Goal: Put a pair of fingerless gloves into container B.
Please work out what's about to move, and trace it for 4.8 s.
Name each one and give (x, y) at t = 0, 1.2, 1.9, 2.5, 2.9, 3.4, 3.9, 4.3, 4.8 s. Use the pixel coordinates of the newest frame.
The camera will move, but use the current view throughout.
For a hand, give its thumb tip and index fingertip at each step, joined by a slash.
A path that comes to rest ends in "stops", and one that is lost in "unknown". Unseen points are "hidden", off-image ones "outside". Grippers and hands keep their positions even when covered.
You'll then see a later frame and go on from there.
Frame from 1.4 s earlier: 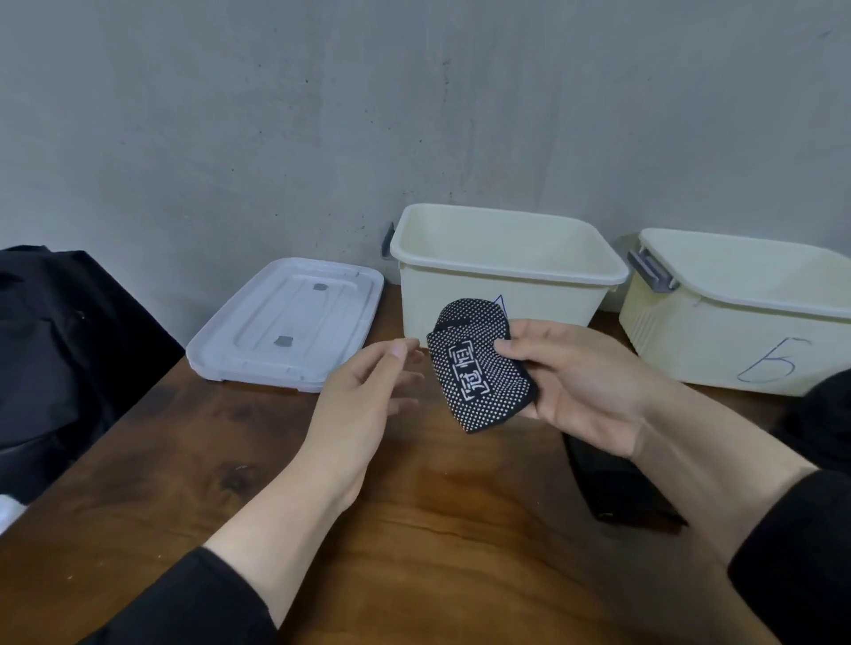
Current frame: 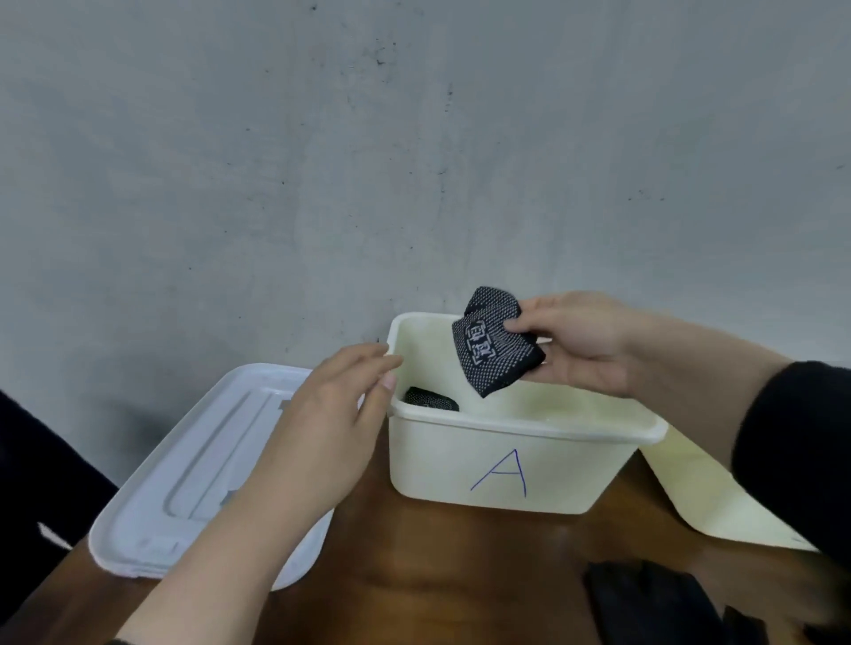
black fingerless glove: (658, 606) (658, 606) (634, 615) outside outside outside outside outside outside
left hand: (386, 374)/(403, 357) (462, 389)/(470, 396) outside outside outside outside outside (640, 643)/(658, 617) outside
right hand: (508, 331)/(494, 318) (597, 296)/(579, 326) outside outside outside unknown

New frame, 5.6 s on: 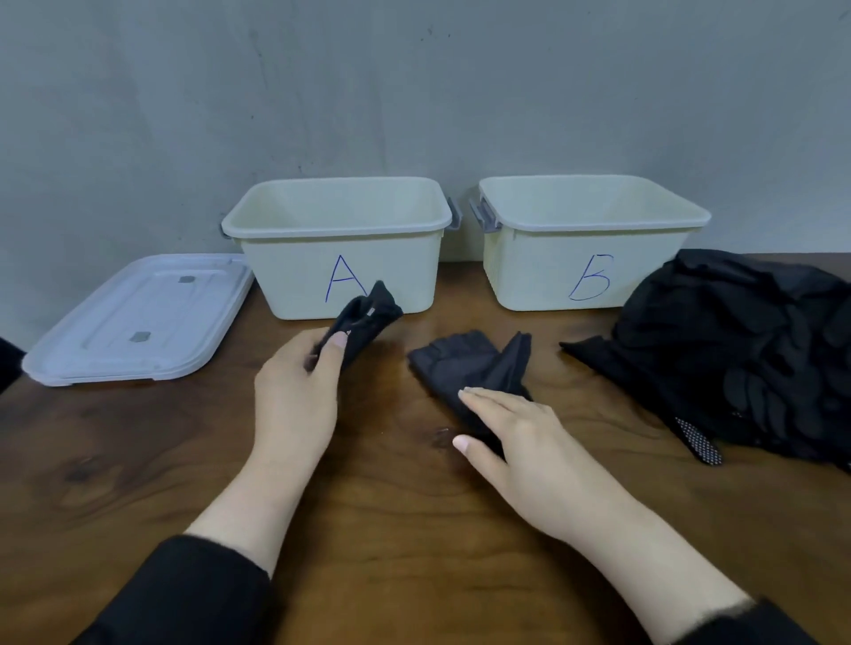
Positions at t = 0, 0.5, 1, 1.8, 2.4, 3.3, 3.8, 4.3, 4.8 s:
black fingerless glove: (362, 323) (380, 320) (457, 375) (284, 361) (274, 374) stops
black fingerless glove: (468, 375) (457, 380) (511, 372) (331, 363) (324, 372) stops
black dotted full-finger glove: (632, 379) (632, 379) (632, 379) (632, 379) (632, 379) (555, 333) (501, 365) (493, 375) (497, 376)
left hand: (335, 333)/(350, 334) (338, 326)/(353, 320) (481, 440)/(474, 378) (266, 395)/(280, 376) (533, 410)/(528, 388) (492, 350)/(483, 313) (458, 340)/(479, 340) (443, 373)/(452, 349) (461, 401)/(463, 375)
right hand: (458, 430)/(458, 372) (484, 413)/(471, 393) (526, 391)/(510, 374) (319, 406)/(308, 378) (585, 398)/(578, 384) (558, 245)/(546, 255) (552, 281)/(548, 267) (538, 420)/(529, 424) (531, 422)/(530, 426)

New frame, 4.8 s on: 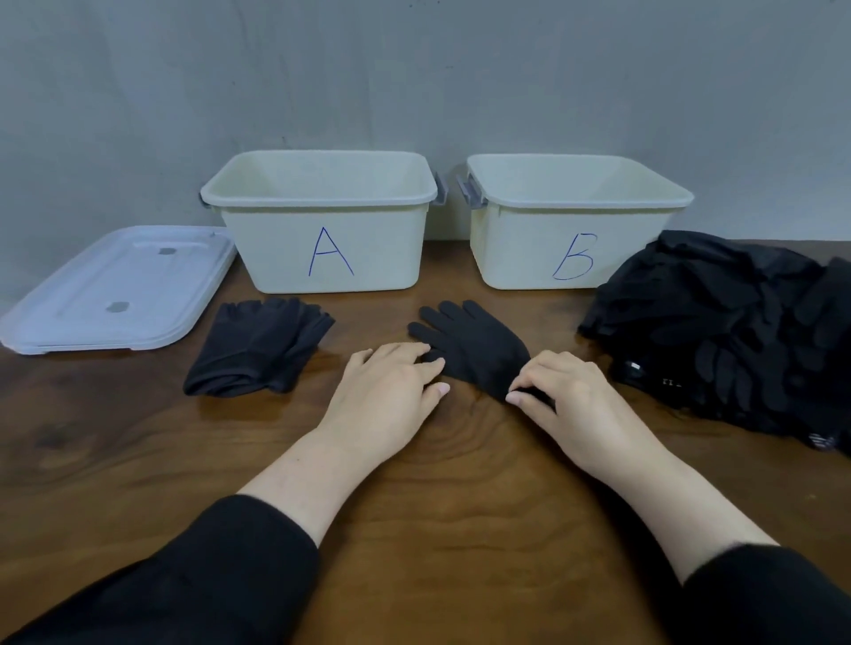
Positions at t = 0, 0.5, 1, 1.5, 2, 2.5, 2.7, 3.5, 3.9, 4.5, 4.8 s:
black dotted full-finger glove: hidden hidden hidden hidden hidden (729, 314) (735, 266) (518, 377) (509, 378) (513, 287) (495, 208)
left hand: (441, 373)/(444, 349) (419, 351)/(432, 351) (458, 372)/(460, 360) (480, 374)/(483, 342) (560, 375)/(559, 350) (562, 363)/(563, 340) (562, 356)/(564, 330) (415, 304)/(432, 296) (404, 331)/(415, 328) (392, 324)/(404, 319) (391, 323)/(402, 317)
right hand: (509, 394)/(508, 399) (496, 415)/(488, 402) (498, 402)/(486, 408) (531, 368)/(521, 376) (617, 352)/(612, 341) (704, 288)/(690, 297) (744, 200)/(726, 229) (536, 315)/(531, 329) (570, 393)/(558, 338) (523, 216)/(526, 214) (518, 173)/(506, 169)

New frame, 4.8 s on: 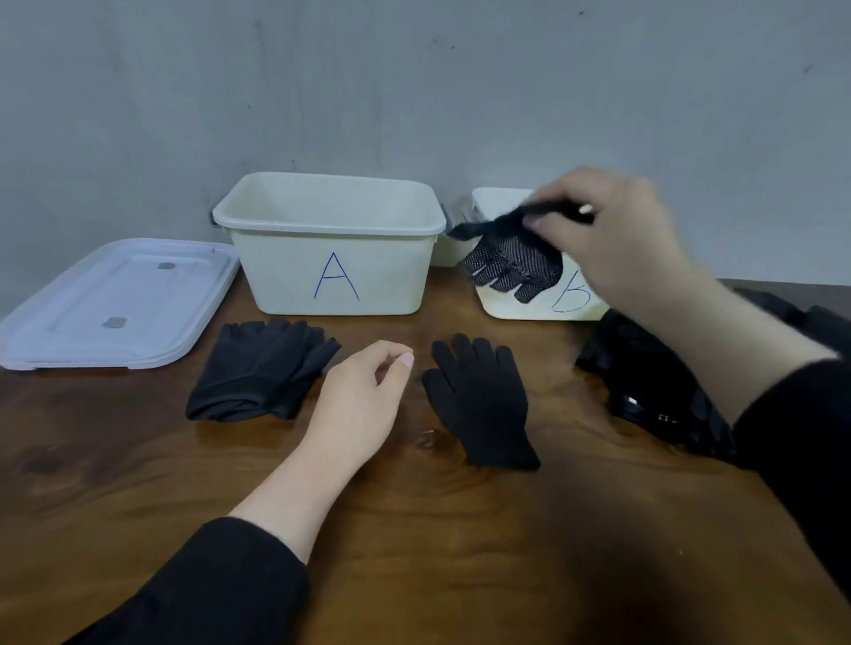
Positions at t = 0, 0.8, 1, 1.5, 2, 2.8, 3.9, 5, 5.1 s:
black dotted full-finger glove: (516, 253) (480, 395) (478, 396) (464, 396) (465, 397) (432, 386) stops
black dotted full-finger glove: hidden hidden hidden hidden hidden hidden hidden (807, 331) (736, 347)
left hand: (401, 353)/(411, 347) (441, 386)/(438, 356) (441, 389)/(442, 369) (417, 368)/(427, 356) (426, 365)/(437, 330) (421, 387)/(423, 380) (610, 397)/(611, 378) (659, 375)/(634, 332) (653, 367)/(620, 338)
right hand: (534, 219)/(523, 214) (500, 409)/(492, 383) (501, 409)/(493, 386) (492, 404)/(483, 383) (491, 402)/(481, 378) (457, 383)/(456, 360) (677, 405)/(673, 395) outside (808, 271)/(774, 297)

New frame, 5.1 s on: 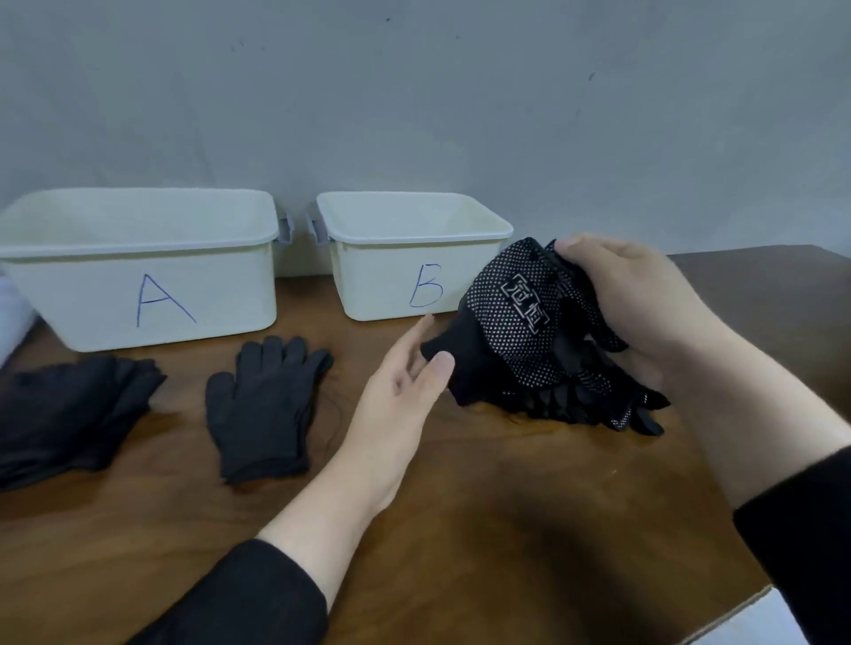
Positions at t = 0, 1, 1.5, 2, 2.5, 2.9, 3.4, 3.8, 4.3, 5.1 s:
black dotted full-finger glove: (519, 319) (374, 284) (365, 399) (365, 395) (308, 275) (257, 408) (259, 403) (261, 388) (239, 404) (239, 404)
black fingerless glove: hidden hidden hidden hidden hidden hidden hidden hidden (606, 305) (459, 301)
left hand: (451, 348)/(440, 325) (354, 256)/(360, 254) (301, 456)/(304, 442) (269, 442)/(277, 427) (175, 378)/(198, 377) (190, 387)/(205, 381) (215, 405)/(223, 375) (260, 416)/(260, 411) (466, 405)/(467, 382) (410, 341)/(404, 321)
right hand: (556, 246)/(533, 271) (419, 277)/(408, 275) (367, 450)/(362, 446) (369, 460)/(355, 448) (313, 196)/(307, 196) (291, 410)/(298, 376) (277, 414)/(284, 376) (359, 381)/(352, 366) (578, 298)/(586, 275) (506, 249)/(495, 277)

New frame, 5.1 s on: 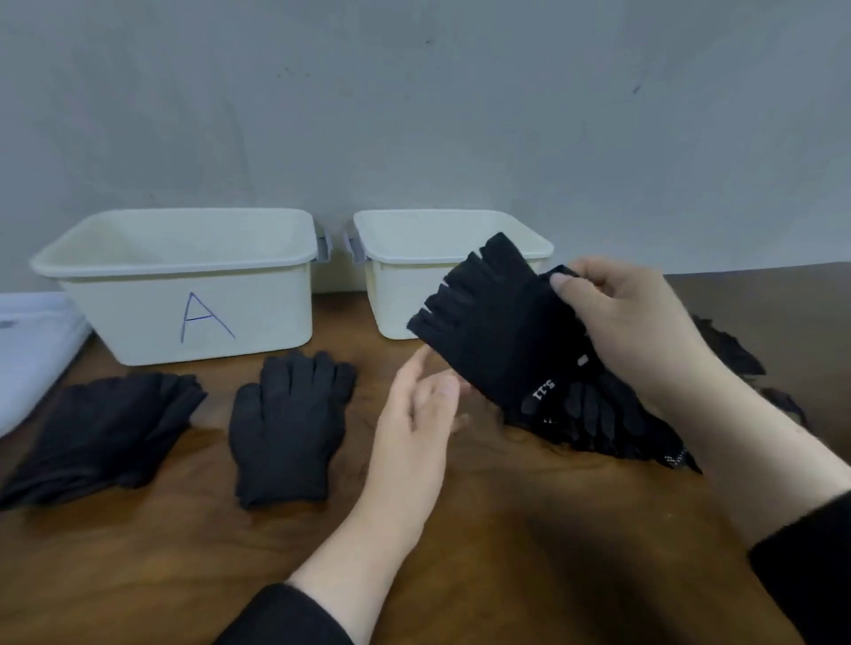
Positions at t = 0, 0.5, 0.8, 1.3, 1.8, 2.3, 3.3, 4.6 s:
black fingerless glove: (100, 435) (100, 435) (100, 435) (122, 406) (130, 412) (334, 311) (418, 411) (416, 399)
black fingerless glove: (505, 330) (333, 413) (448, 338) (400, 418) (393, 423) (370, 448) (410, 472) (428, 443)
left hand: (452, 370)/(443, 345) (320, 402)/(335, 387) (287, 392)/(308, 406) (152, 443)/(161, 426) (109, 466)/(99, 430) (258, 301)/(294, 315) (359, 438)/(371, 408) (403, 429)/(393, 435)
right hand: (555, 274)/(542, 303) (379, 446)/(362, 427) (444, 358)/(446, 325) (390, 468)/(393, 425) (372, 483)/(369, 446) (370, 402)/(380, 335) (411, 478)/(402, 430) (466, 396)/(459, 380)

